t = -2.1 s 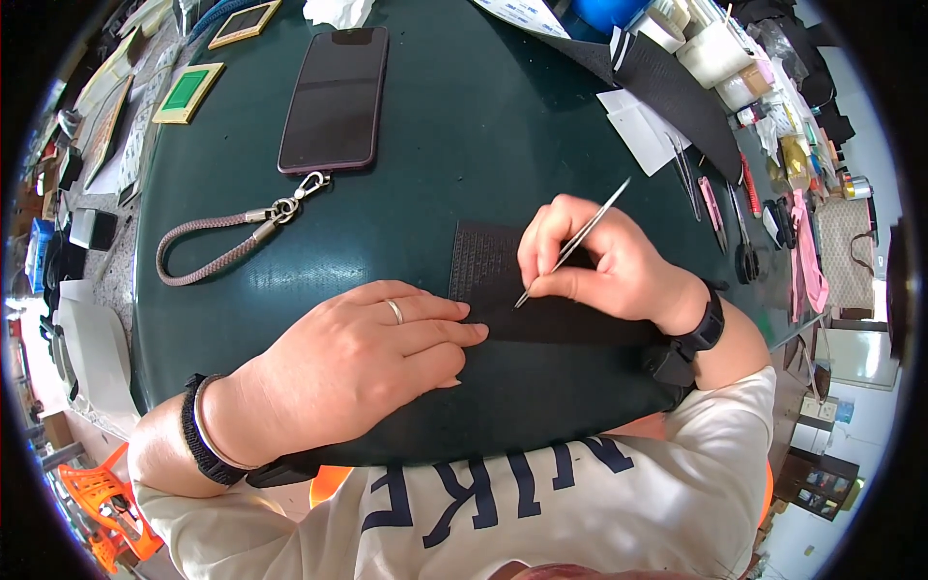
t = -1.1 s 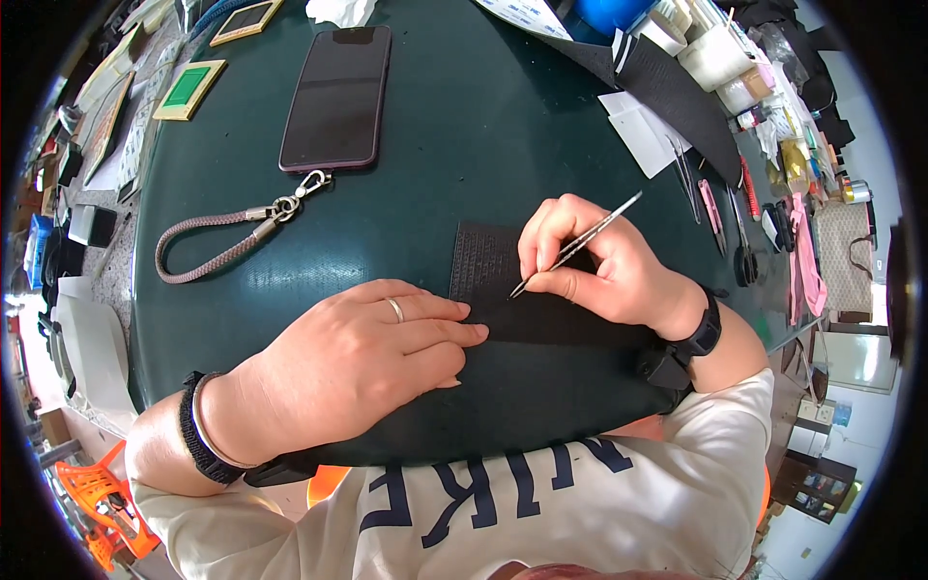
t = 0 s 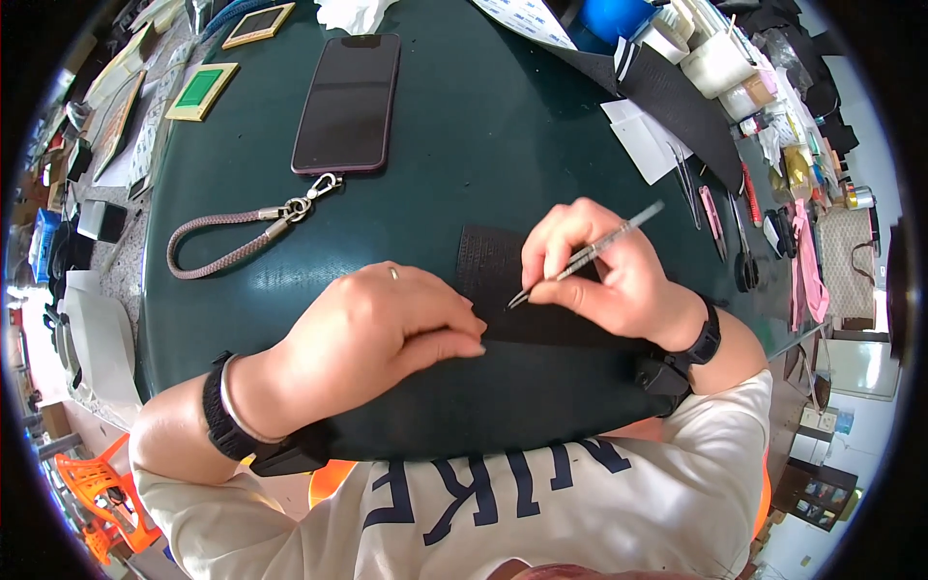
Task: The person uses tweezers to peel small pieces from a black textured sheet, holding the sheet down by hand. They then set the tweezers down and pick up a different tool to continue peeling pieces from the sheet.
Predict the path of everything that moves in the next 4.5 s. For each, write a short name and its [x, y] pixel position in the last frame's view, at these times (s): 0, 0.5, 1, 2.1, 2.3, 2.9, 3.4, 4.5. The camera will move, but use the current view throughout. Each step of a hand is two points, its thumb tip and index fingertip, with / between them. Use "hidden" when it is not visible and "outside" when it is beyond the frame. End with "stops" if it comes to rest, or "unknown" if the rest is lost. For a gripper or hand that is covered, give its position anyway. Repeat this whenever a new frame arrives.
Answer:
curved metal tweezers: [586, 255] [573, 370] [590, 273] [594, 289] [584, 331] [570, 287] [562, 310] [558, 329]
black textured sheet: [551, 309] [516, 268] [552, 313] [515, 280] [506, 273] [512, 283] hidden [505, 279]
left hand: [463, 352]/[468, 333] [470, 322]/[467, 312] [462, 360]/[465, 342] [467, 359]/[471, 338] [471, 338]/[473, 324] [462, 360]/[471, 349] unknown
right hand: [526, 304]/[554, 282] [510, 336]/[515, 338] [530, 291]/[555, 281] [523, 325]/[544, 298] [514, 357]/[536, 335] [524, 310]/[537, 289] [523, 321]/[533, 303] [524, 321]/[531, 309]

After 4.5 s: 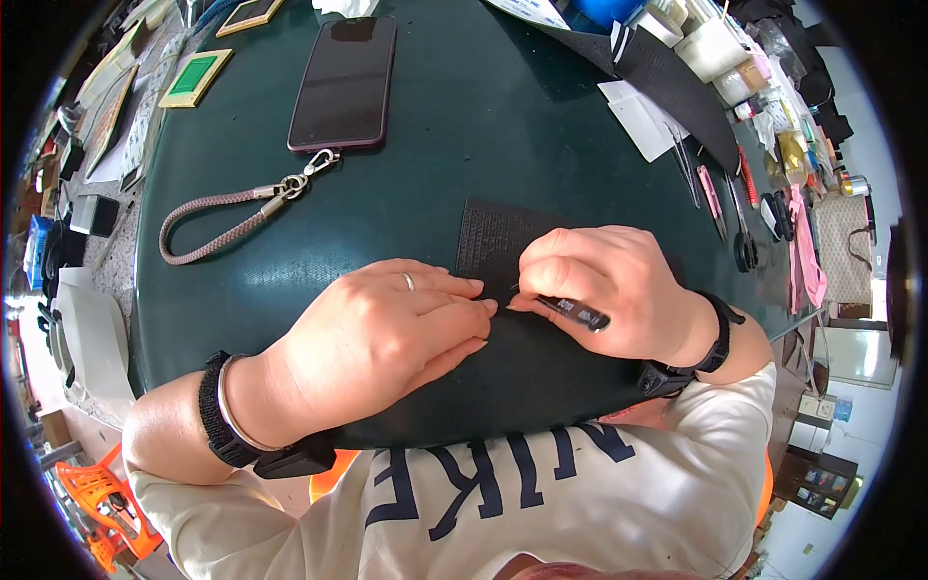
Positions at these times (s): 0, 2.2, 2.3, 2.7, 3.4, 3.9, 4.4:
curved metal tweezers: [563, 306] [569, 235] [568, 237] [563, 250] [566, 241] [568, 237] [597, 285]
black textured sheet: [508, 255] [547, 290] [547, 292] [545, 298] [547, 292] [548, 288] [511, 248]
left hand: [469, 345]/[475, 329] [458, 352]/[469, 332] [459, 352]/[470, 332] [459, 352]/[470, 332] [461, 354]/[468, 336] [460, 354]/[469, 336] [469, 316]/[471, 303]
right hand: [527, 300]/[535, 285] [521, 284]/[539, 261] [520, 285]/[539, 262] [509, 285]/[528, 266] [517, 282]/[537, 260] [521, 276]/[541, 256] [519, 311]/[548, 294]

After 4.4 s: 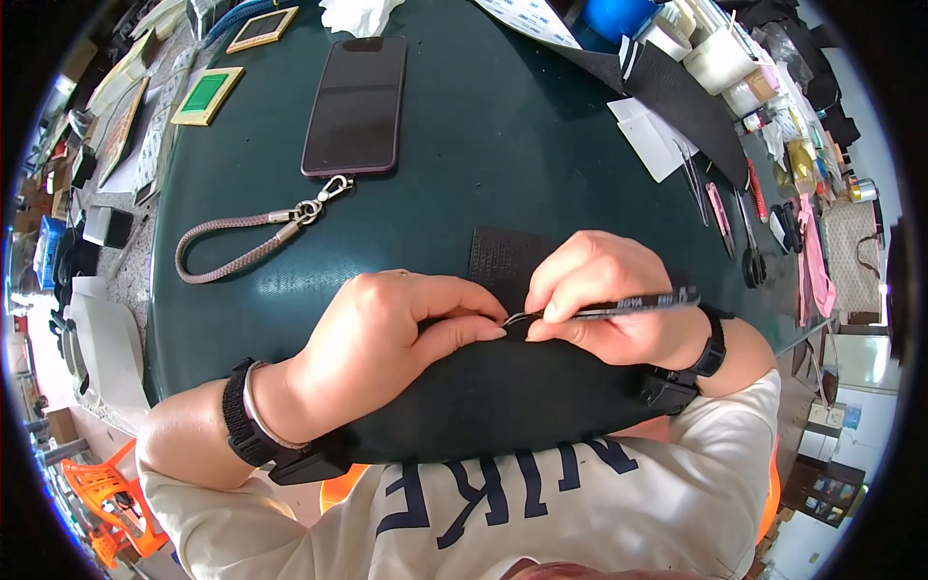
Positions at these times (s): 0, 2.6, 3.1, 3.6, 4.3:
curved metal tweezers: [602, 309] [524, 303] [578, 252] [566, 231] [576, 249]
black textured sheet: [519, 271] hidden [562, 293] [556, 300] [555, 302]
right hand: [526, 334]/[554, 318] [547, 305]/[540, 296] [560, 234]/[525, 203] [523, 290]/[525, 255] [521, 302]/[540, 276]

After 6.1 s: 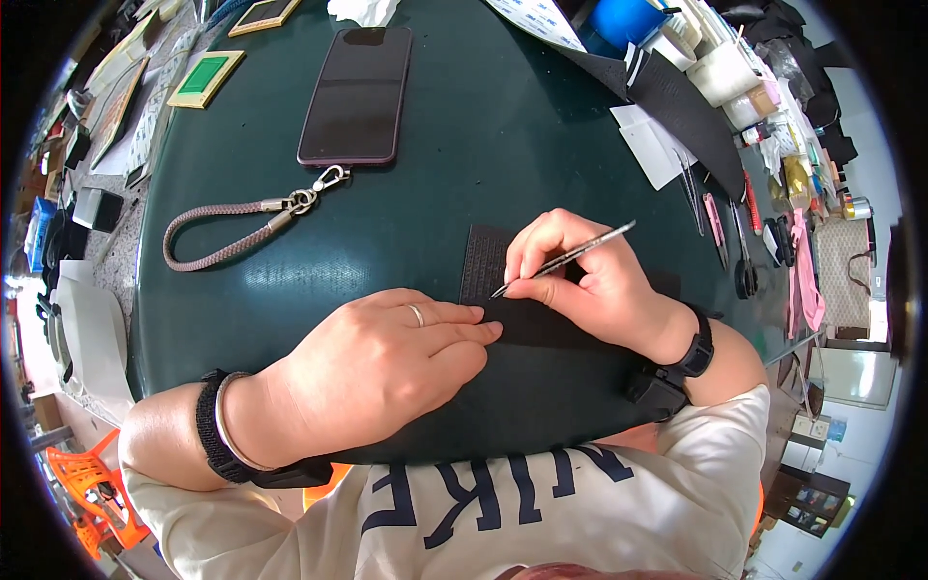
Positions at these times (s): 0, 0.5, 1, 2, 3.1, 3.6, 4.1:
curved metal tweezers: [564, 258] [567, 252] [566, 249] [566, 236] [573, 228] stops
black textured sheet: [548, 310] [551, 305] [552, 304] [551, 295] [552, 292] [553, 290] hidden
right hand: [510, 293]/[531, 272] [511, 282]/[531, 262] [512, 282]/[531, 264] [513, 272]/[532, 254] [516, 265]/[537, 248] stops

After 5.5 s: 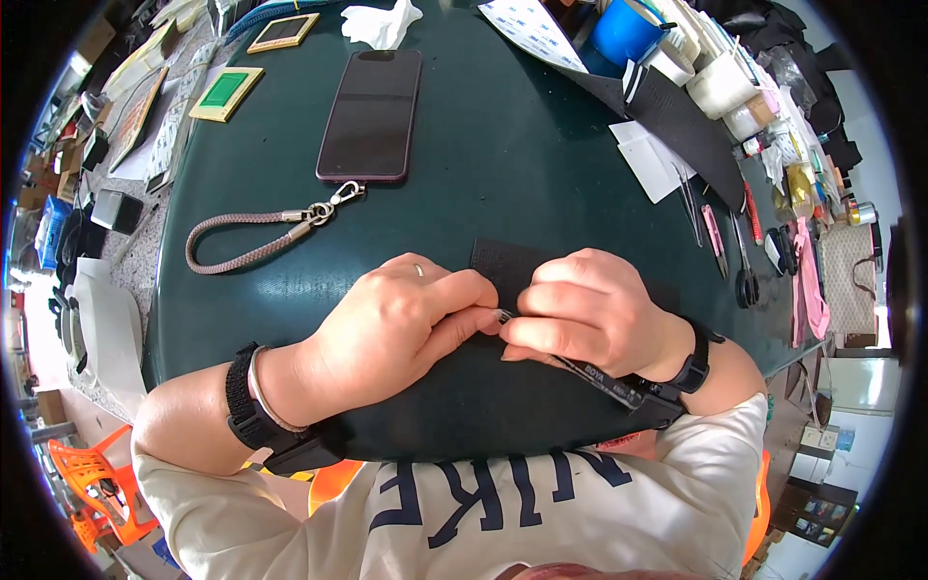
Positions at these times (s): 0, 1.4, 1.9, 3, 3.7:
curved metal tweezers: [571, 365] [568, 274] [515, 306] [590, 240] [591, 276]
black textured sheet: [516, 275] [553, 304] [545, 318] [558, 303] [554, 324]
left hand: [484, 322]/[483, 309] [466, 375]/[474, 353] [464, 376]/[479, 348] [460, 376]/[470, 353] [462, 387]/[458, 379]
right hand: [508, 350]/[510, 333] [556, 302]/[541, 244] [535, 311]/[519, 295] [571, 234]/[540, 214] [535, 293]/[531, 273]

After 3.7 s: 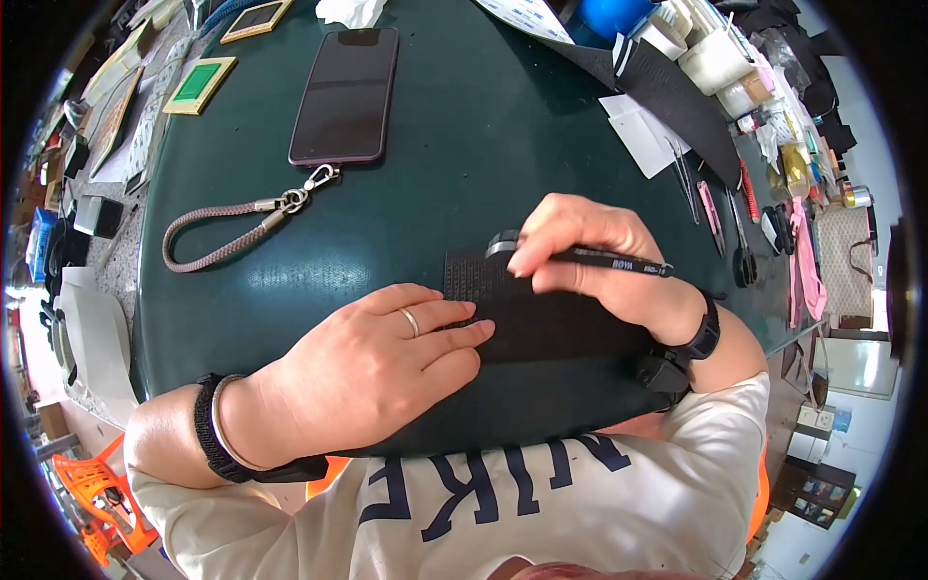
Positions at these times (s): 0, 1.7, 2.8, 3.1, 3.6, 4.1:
curved metal tweezers: [583, 257] [551, 263] [555, 255] stops
right hand: [524, 275]/[519, 254] [505, 302]/[521, 279] [509, 295]/[529, 272] [509, 294]/[531, 273] [509, 298]/[526, 275] [508, 301]/[526, 280]

